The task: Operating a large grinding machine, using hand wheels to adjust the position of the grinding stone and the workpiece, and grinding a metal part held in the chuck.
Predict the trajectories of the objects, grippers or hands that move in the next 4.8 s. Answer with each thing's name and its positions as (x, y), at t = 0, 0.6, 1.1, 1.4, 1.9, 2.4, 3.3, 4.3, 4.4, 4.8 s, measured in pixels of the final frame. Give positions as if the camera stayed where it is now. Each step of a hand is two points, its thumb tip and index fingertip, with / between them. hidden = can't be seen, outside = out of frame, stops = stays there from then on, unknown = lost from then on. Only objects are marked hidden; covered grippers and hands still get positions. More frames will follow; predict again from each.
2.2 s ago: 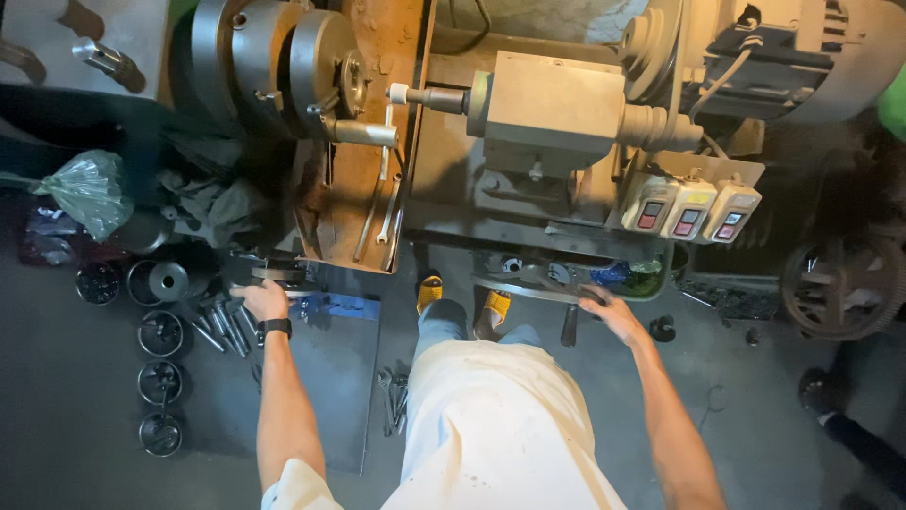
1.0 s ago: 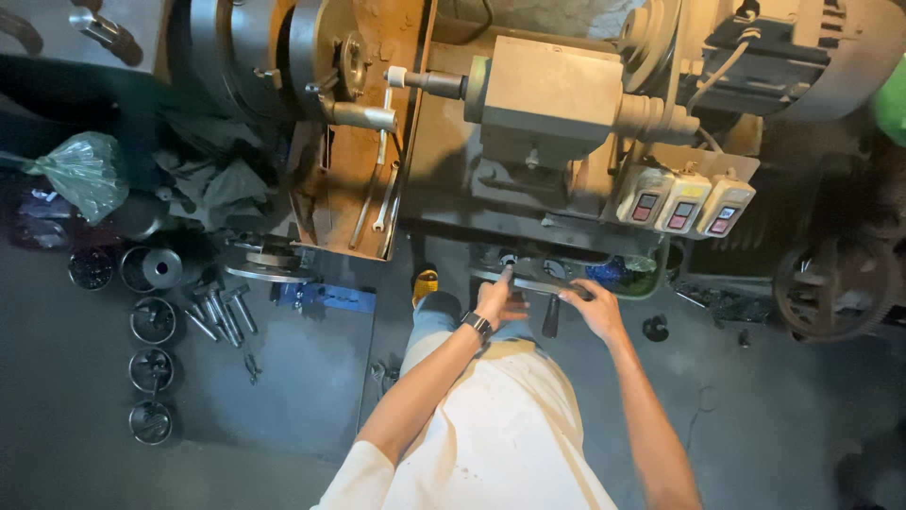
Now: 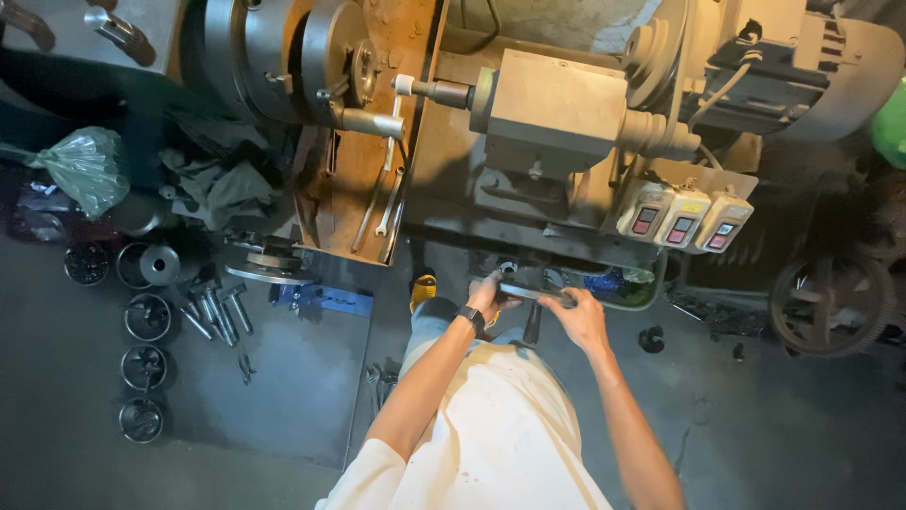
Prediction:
left hand: (504, 274)/(501, 280) (495, 274)/(498, 280) (493, 275)/(492, 280) (490, 274)/(491, 280) (494, 276)/(493, 294) (503, 273)/(472, 285) (487, 271)/(476, 285) (484, 269)/(475, 284) stops
right hand: (542, 298)/(562, 294) (558, 302)/(568, 294) (566, 306)/(573, 296) (562, 307)/(571, 297) (556, 306)/(569, 296) (548, 302)/(567, 296) (534, 300)/(557, 295) (567, 304)/(573, 297) (565, 305)/(571, 297) (560, 302)/(571, 297)

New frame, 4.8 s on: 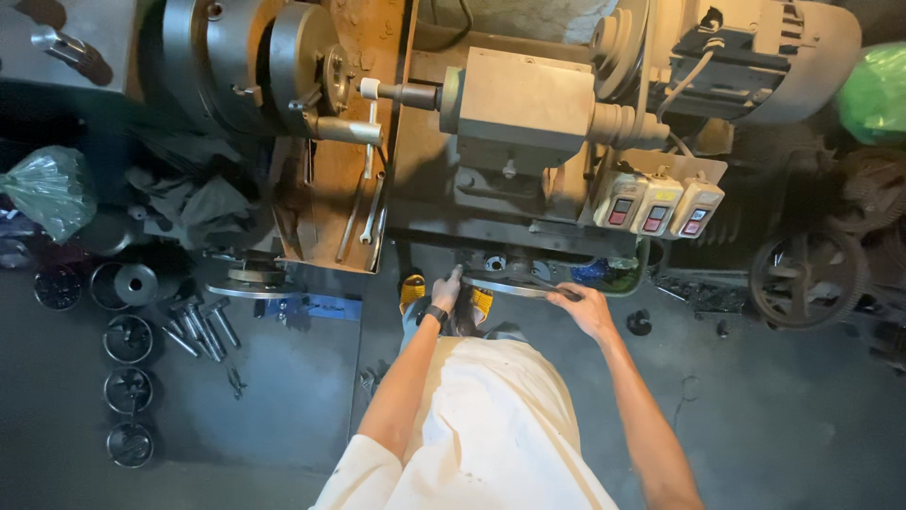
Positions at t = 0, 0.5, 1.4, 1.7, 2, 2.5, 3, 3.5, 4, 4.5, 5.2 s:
left hand: (462, 267)/(454, 284) (329, 304)/(331, 304) (247, 291)/(210, 294) (255, 284)/(201, 290) (432, 307)/(425, 290) (507, 295)/(491, 287) (515, 294)/(492, 289) (517, 295)/(493, 291) (526, 294)/(499, 289) (530, 296)/(506, 289) (523, 298)/(500, 278)
right hand: (545, 295)/(556, 289) (540, 295)/(554, 290) (528, 293)/(548, 290) (544, 277)/(549, 287) (559, 287)/(563, 281) (559, 285)/(562, 278) (559, 286)/(563, 276) (561, 289)/(563, 282) (562, 287)/(566, 277) (568, 282)/(570, 273) (569, 282)/(569, 273)

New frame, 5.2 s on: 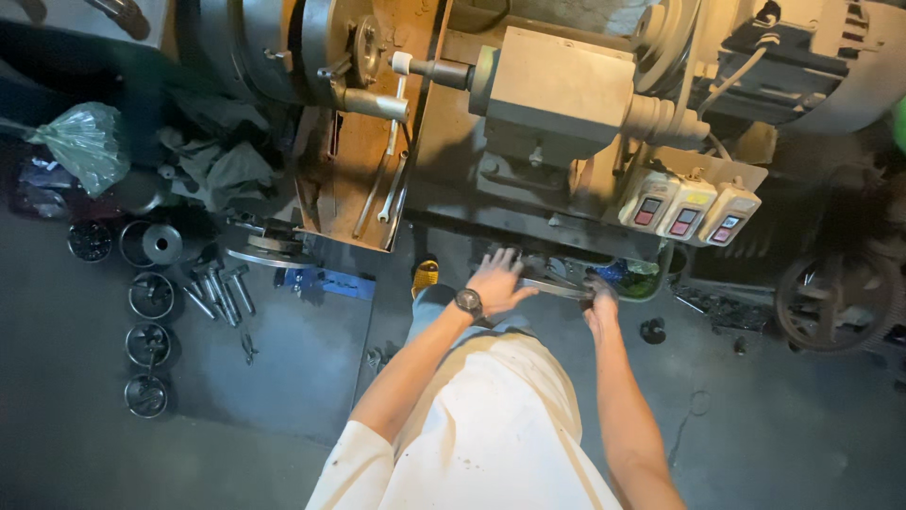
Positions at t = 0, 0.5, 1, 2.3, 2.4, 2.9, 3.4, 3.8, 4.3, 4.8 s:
left hand: (539, 292)/(518, 269) (522, 287)/(502, 269) (535, 284)/(510, 268) (558, 287)/(529, 270) (561, 289)/(529, 271) (568, 296)/(534, 277) (571, 301)/(540, 282) (571, 304)/(543, 279) (555, 304)/(543, 280) (500, 295)/(482, 282)

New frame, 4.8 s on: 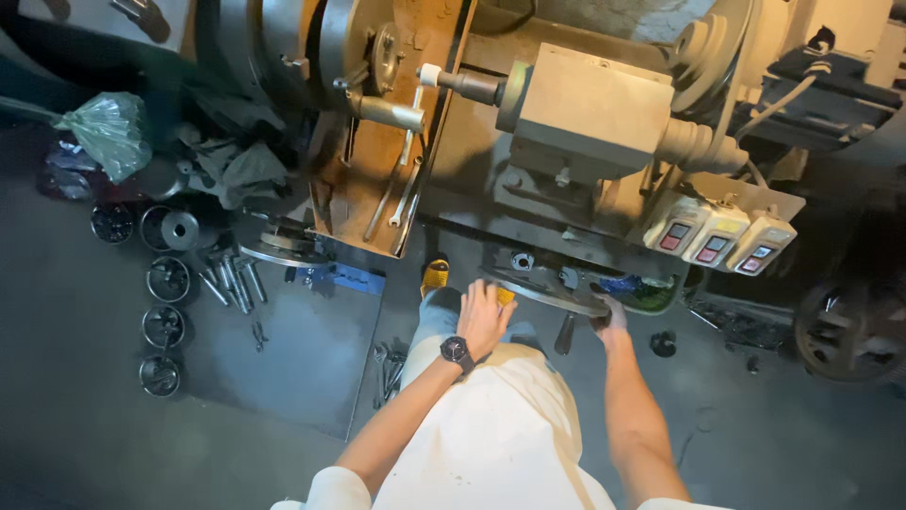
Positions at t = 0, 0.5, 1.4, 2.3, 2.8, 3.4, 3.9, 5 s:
left hand: (513, 305)/(496, 290) (524, 282)/(511, 293) (529, 273)/(524, 283) (521, 266)/(519, 278) (519, 268)/(516, 276) (514, 266)/(512, 273) (511, 268)/(510, 273) (505, 265)/(499, 280)
right hand: (602, 290)/(597, 290) (590, 308)/(596, 297) (577, 307)/(591, 298) (569, 304)/(589, 300) (564, 303)/(586, 300) (571, 304)/(585, 298) (588, 309)/(594, 299) (577, 309)/(590, 301)

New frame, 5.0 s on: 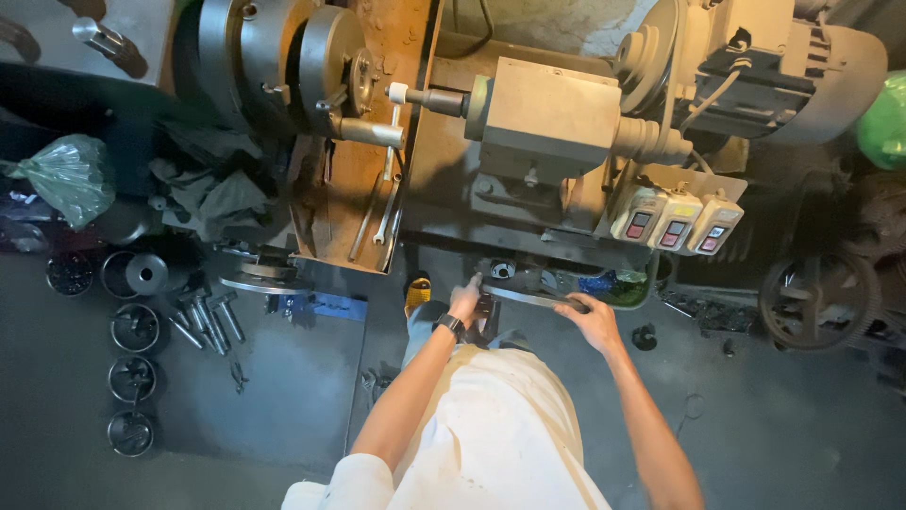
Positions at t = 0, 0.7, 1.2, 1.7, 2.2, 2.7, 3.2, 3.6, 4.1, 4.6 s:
left hand: (482, 274)/(477, 290) (503, 277)/(478, 290) (489, 280)/(485, 291) (491, 278)/(483, 290) (482, 275)/(475, 289) (489, 273)/(470, 291) (322, 295)/(313, 294) (259, 269)/(227, 285) (260, 285)/(222, 286) (436, 300)/(434, 282)
right hand: (554, 307)/(566, 299) (548, 307)/(563, 298) (543, 305)/(560, 299) (534, 302)/(555, 299) (559, 308)/(563, 297) (557, 308)/(567, 299) (552, 308)/(564, 299) (546, 304)/(562, 299) (539, 303)/(558, 299) (565, 292)/(576, 297)

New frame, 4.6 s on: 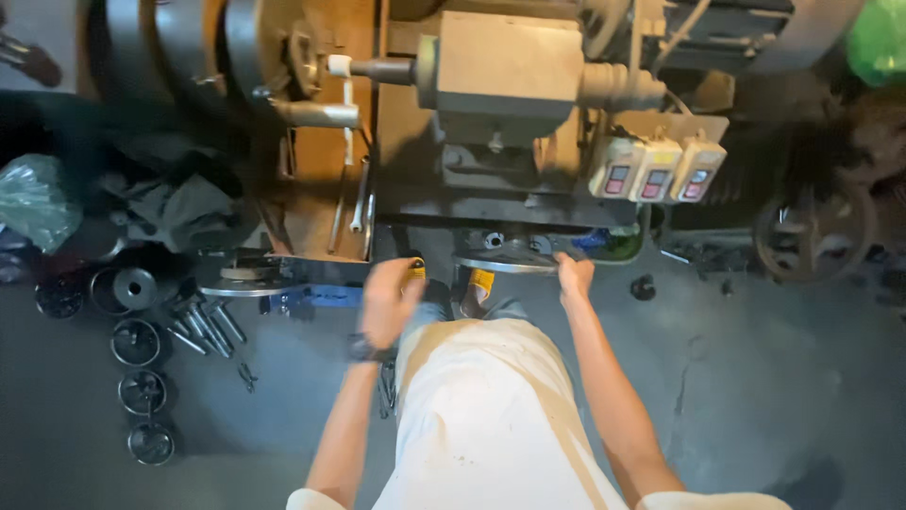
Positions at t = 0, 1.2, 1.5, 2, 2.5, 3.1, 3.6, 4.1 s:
large metal handwheel with black handle: (515, 265) (520, 265) (517, 264) (515, 265) (515, 266) (510, 263) (615, 368) (615, 371)
left hand: (419, 281)/(414, 263) (515, 270)/(494, 262) (520, 268)/(497, 262) (524, 270)/(500, 267) (527, 270)/(503, 269) (527, 272)/(503, 268) (606, 367)/(580, 350) (601, 367)/(592, 344)
right hand: (553, 255)/(566, 258) (564, 256)/(567, 247) (567, 256)/(568, 249) (566, 252)/(571, 245) (571, 251)/(569, 242) (570, 243)/(569, 246) unknown

